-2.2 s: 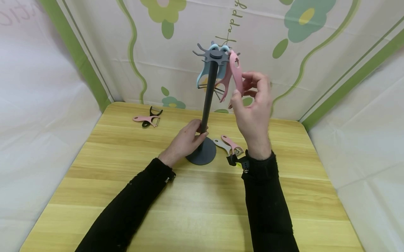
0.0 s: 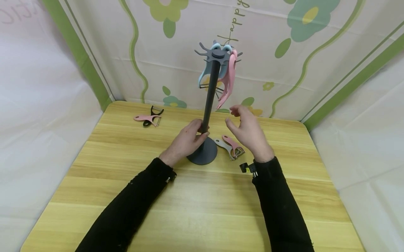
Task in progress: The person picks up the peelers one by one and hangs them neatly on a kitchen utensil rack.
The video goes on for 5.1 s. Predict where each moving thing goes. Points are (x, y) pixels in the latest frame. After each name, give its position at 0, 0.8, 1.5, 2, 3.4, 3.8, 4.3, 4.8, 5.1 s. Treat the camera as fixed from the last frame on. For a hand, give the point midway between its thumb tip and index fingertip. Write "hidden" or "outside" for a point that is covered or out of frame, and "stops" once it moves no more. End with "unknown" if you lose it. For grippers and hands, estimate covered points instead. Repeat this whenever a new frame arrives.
pink peeler: (232, 144) (230, 142) (229, 140) (228, 136) (231, 110) (240, 103) (248, 98) (249, 93) (249, 91)
right hand: (229, 115) (226, 132) (228, 143) (227, 137) (234, 110) (242, 101) (250, 97) (252, 93) (252, 91)

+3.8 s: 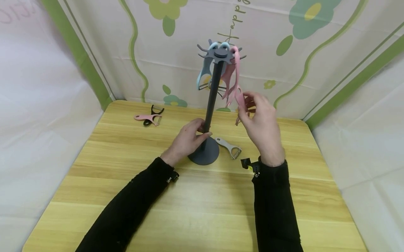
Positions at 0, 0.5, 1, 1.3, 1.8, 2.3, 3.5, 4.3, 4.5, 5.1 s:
pink peeler: (241, 102) (249, 96) (250, 92) (250, 89) (249, 80) (247, 74) (235, 76) stops
right hand: (243, 100) (251, 95) (253, 92) (253, 90) (252, 80) (250, 74) (237, 78) (239, 98) (236, 104) (231, 121)

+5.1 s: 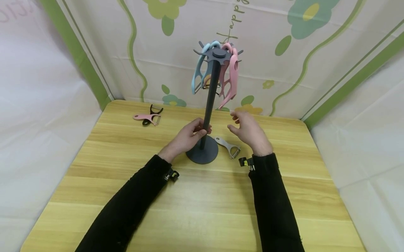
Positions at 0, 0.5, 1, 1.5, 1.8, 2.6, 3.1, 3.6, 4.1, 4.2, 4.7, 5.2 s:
light grey peeler: (227, 146) (227, 146) (225, 145) (226, 141) (227, 137) (231, 125) (235, 114) (240, 106) (247, 97) (248, 97) (248, 92) (239, 90)
right hand: (230, 121) (227, 137) (226, 145) (227, 141) (229, 139) (234, 128) (237, 117) (243, 107) (250, 100) (250, 100) (251, 96) (241, 94)

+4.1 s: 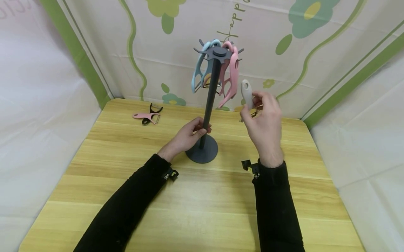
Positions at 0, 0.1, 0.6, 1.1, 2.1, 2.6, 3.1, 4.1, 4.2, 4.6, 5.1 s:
light grey peeler: (247, 97) (248, 96) (248, 91) (239, 89) (226, 81) (219, 79) stops
left hand: (208, 129) (208, 129) (208, 130) (208, 129) (208, 129) (208, 129) (208, 130) (170, 120) (164, 119) (151, 118) (142, 112)
right hand: (250, 100) (251, 99) (251, 95) (242, 93) (228, 85) (248, 89) (230, 103) (201, 125) (201, 127) stops

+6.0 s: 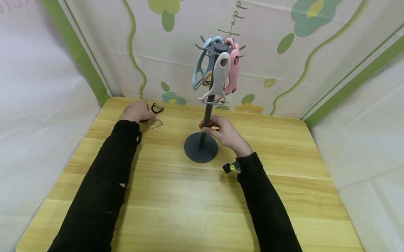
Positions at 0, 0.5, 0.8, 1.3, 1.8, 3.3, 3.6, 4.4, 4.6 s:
pink peeler: (152, 122) (151, 125) (152, 125) (153, 112) (153, 102) (156, 79) (159, 75) (165, 68) (167, 66)
black peeler: (154, 113) (158, 114) (159, 117) (160, 120) stops
left hand: (150, 115) (152, 118) (153, 118) (155, 108) (153, 101) (155, 75) (159, 70) (166, 65) (169, 62)

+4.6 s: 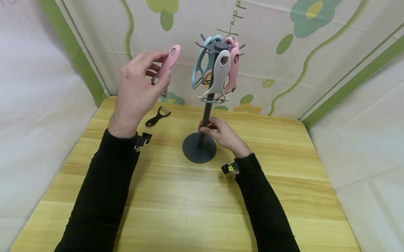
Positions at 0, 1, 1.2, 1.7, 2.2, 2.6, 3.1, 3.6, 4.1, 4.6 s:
pink peeler: (167, 64) (186, 64) (192, 65) (199, 68) (204, 71) stops
left hand: (168, 61) (187, 61) (191, 64) (198, 67) (196, 71) (183, 78) (171, 90) (164, 102) (155, 115) (150, 122)

